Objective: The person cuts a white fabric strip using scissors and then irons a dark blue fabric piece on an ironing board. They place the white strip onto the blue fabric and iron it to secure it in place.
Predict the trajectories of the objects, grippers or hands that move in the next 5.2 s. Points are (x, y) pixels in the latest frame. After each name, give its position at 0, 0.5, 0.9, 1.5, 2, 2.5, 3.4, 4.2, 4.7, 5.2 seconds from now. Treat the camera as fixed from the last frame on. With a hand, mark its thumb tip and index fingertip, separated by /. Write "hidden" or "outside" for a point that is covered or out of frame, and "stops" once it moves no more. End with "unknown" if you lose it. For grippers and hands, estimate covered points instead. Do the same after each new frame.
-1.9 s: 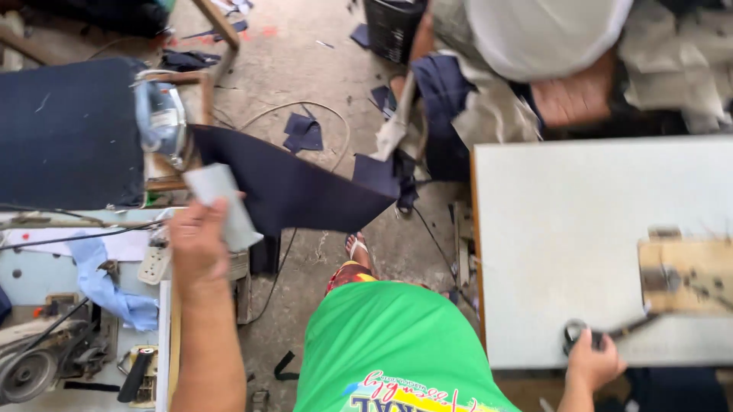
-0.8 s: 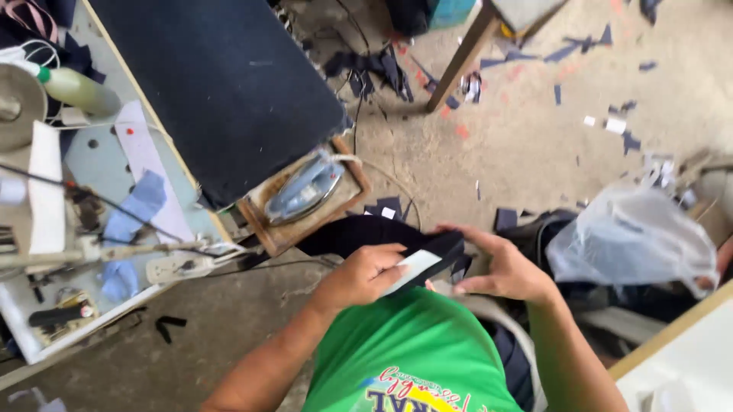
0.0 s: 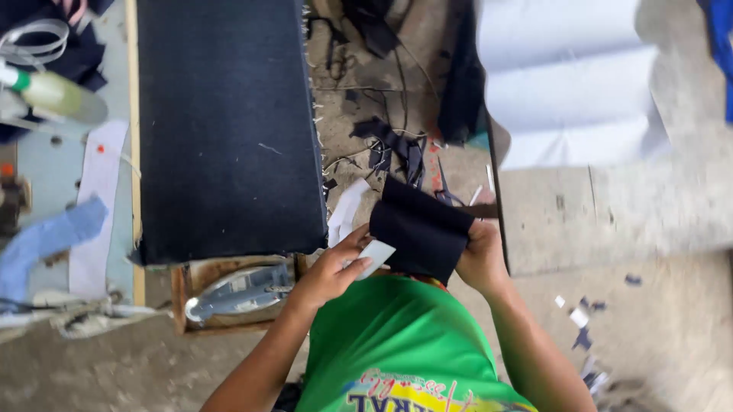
white fabric strips: (373, 256) (372, 141) (288, 111) (180, 161) (188, 190) (105, 110) (126, 92) (120, 61) stops
straight dark blue fabric strip: (419, 229) outside outside (147, 70) (166, 79) (166, 79) (166, 79) (123, 64) (98, 63) (32, 29)
curved dark blue fabric strip: (421, 231) outside outside (146, 55) (236, 72) (208, 49) (208, 49) (208, 49) (208, 49) (222, 56)
left hand: (371, 257)/(368, 265) (364, 140)/(366, 153) (269, 103)/(277, 100) (115, 201)/(105, 209) (183, 230)/(156, 231) (45, 103)/(51, 109) (120, 216)/(126, 218) (178, 142)/(173, 141) (174, 209)/(169, 213) (254, 176)/(241, 189)
right hand: (428, 233)/(427, 221) outside outside outside outside (186, 1)/(191, 36) outside (214, 41)/(205, 38) (224, 36)/(196, 31) outside

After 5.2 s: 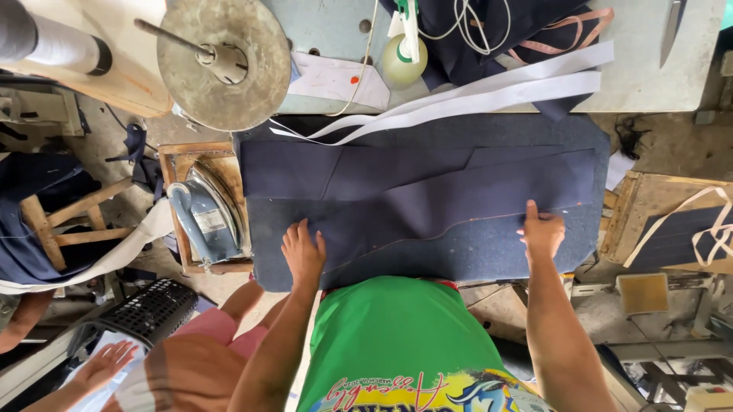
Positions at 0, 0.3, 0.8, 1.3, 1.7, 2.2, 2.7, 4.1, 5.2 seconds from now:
straight dark blue fabric strip: (389, 166) (389, 166) (389, 166) (389, 166) (399, 186) (412, 214) (428, 206) stops
curved dark blue fabric strip: (447, 203) (442, 203) (447, 202) (466, 75) (436, 104) stops
left hand: (319, 233)/(305, 219) (332, 227)/(321, 208) (357, 262)/(356, 260) (324, 125)/(308, 114) (294, 200)/(275, 181) (309, 242)/(298, 220) (364, 232)/(358, 205) (209, 197)/(173, 174) (195, 191)/(164, 182)
right hand: (526, 203)/(535, 217) (498, 202)/(497, 215) (448, 218)/(428, 228) (541, 92)/(550, 88) (471, 179)/(479, 151) (504, 201)/(512, 189) (399, 231)/(402, 199) (390, 234)/(401, 197) (390, 235)/(401, 199)

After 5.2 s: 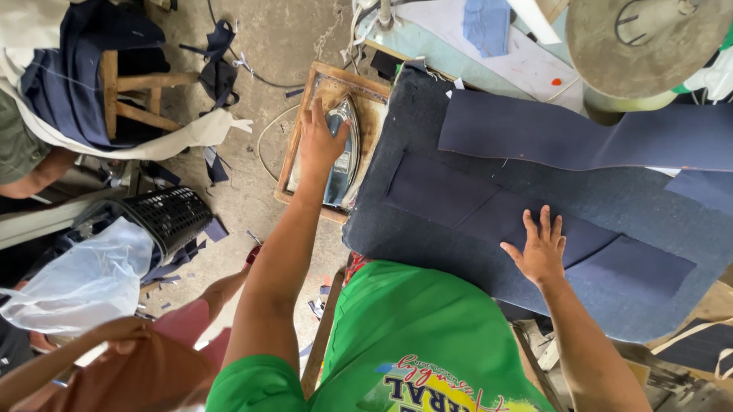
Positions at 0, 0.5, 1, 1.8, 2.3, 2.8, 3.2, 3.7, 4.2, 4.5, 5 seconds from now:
light blue clothes iron: (339, 154) (349, 191) (380, 209) (362, 242) (363, 237) (372, 193) (370, 203) (370, 203) (369, 205) (370, 210) (376, 204)
left hand: (351, 123)/(321, 101) (377, 185)/(355, 160) (411, 207)/(389, 187) (394, 245)/(376, 220) (391, 238)/(369, 215) (403, 184)/(378, 165) (399, 196)/(374, 178) (406, 194)/(380, 176) (410, 182)/(385, 170) (403, 198)/(377, 181) (411, 189)/(383, 170)
right hand: (503, 244)/(527, 214) (503, 244)/(528, 213) (502, 245)/(528, 212) (413, 185)/(402, 174) (406, 179)/(393, 160) (481, 227)/(502, 203) (477, 230)/(508, 204) stops

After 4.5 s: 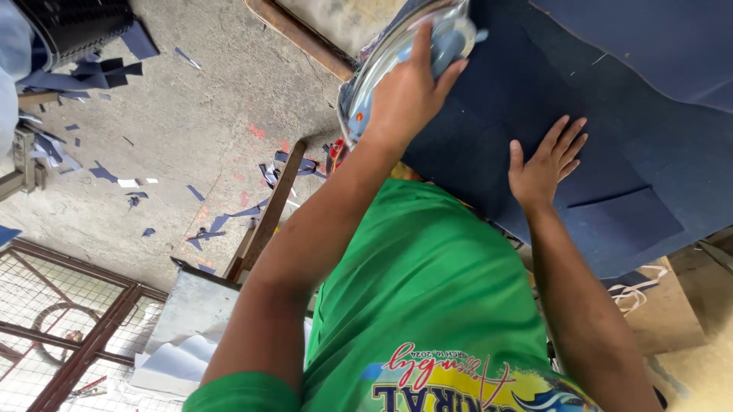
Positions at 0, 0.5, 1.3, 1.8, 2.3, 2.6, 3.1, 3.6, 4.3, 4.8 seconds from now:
straight dark blue fabric strip: (544, 149) (544, 149) (544, 149) (544, 149) (544, 149) (544, 149) (544, 149) (521, 138) (508, 134) (512, 137)
light blue clothes iron: (407, 66) (419, 59) (437, 22) (512, 86) (542, 103) (530, 127) (546, 134) (544, 133) (595, 176) (620, 219)
left hand: (465, 63)/(430, 20) (483, 52)/(447, 3) (523, 5)/outside (560, 112)/(551, 64) (576, 117)/(563, 67) (554, 133)/(538, 86) (575, 133)/(555, 84) (569, 137)/(546, 86) (612, 201)/(612, 157) (639, 231)/(637, 194)
right hand: (514, 137)/(568, 118) (515, 138)/(570, 119) (514, 139)/(568, 119) (524, 145)/(575, 124) (559, 174)/(606, 152) (562, 178)/(608, 156) (646, 232)/(671, 242) (632, 231)/(635, 236) (623, 231)/(628, 233) (629, 234)/(629, 234)

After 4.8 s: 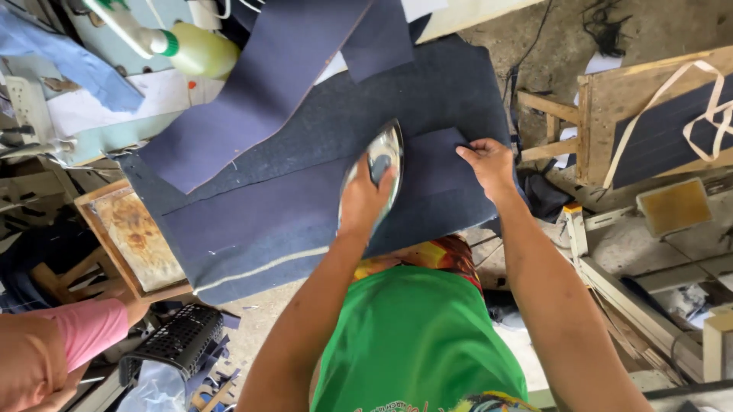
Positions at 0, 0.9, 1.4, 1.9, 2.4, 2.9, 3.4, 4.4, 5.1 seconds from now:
light blue clothes iron: (373, 181) (382, 165) (455, 130) (491, 154) (355, 211) (357, 170) (342, 198) (357, 174) (456, 161)
left hand: (393, 171)/(366, 155) (390, 151)/(365, 138) (472, 116)/(443, 99) (525, 151)/(492, 129) (362, 204)/(337, 191) (381, 161)/(350, 150) (369, 191)/(342, 177) (386, 167)/(357, 152) (500, 159)/(468, 137)
right hand: (459, 151)/(469, 147) (474, 165)/(486, 156) (503, 184)/(509, 178) (540, 211)/(543, 208) (451, 164)/(465, 141) (431, 166)/(447, 130) (430, 167)/(448, 129) (431, 166)/(448, 131) (506, 206)/(526, 186)

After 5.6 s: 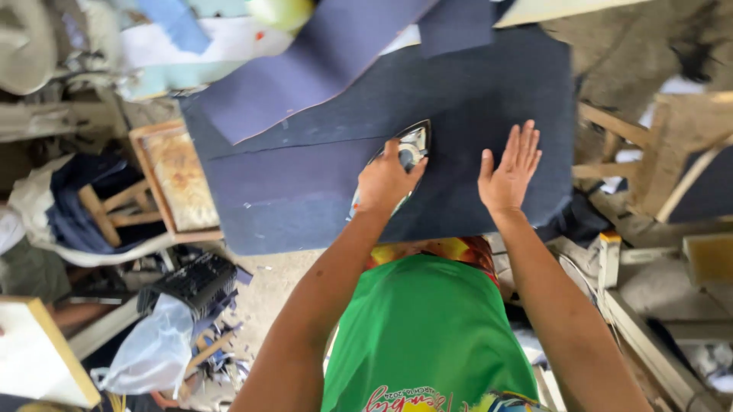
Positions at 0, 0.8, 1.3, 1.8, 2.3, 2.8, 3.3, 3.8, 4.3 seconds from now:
light blue clothes iron: (394, 168) (288, 164) (434, 152) (473, 171) (530, 159) (400, 182) (428, 140) (450, 166) (508, 166)
left hand: (423, 164)/(396, 147) (297, 157)/(279, 150) (474, 147)/(441, 129) (507, 169)/(476, 145) (590, 160)/(560, 137) (423, 180)/(394, 161) (459, 136)/(427, 116) (482, 164)/(453, 142) (559, 169)/(529, 138)
right hand: (487, 153)/(518, 128) (466, 138)/(507, 115) (487, 161)/(519, 134) (514, 195)/(549, 175) (560, 202)/(586, 186) (512, 154)/(547, 132) (511, 155)/(548, 134) (517, 154)/(545, 133) (557, 169)/(590, 152)

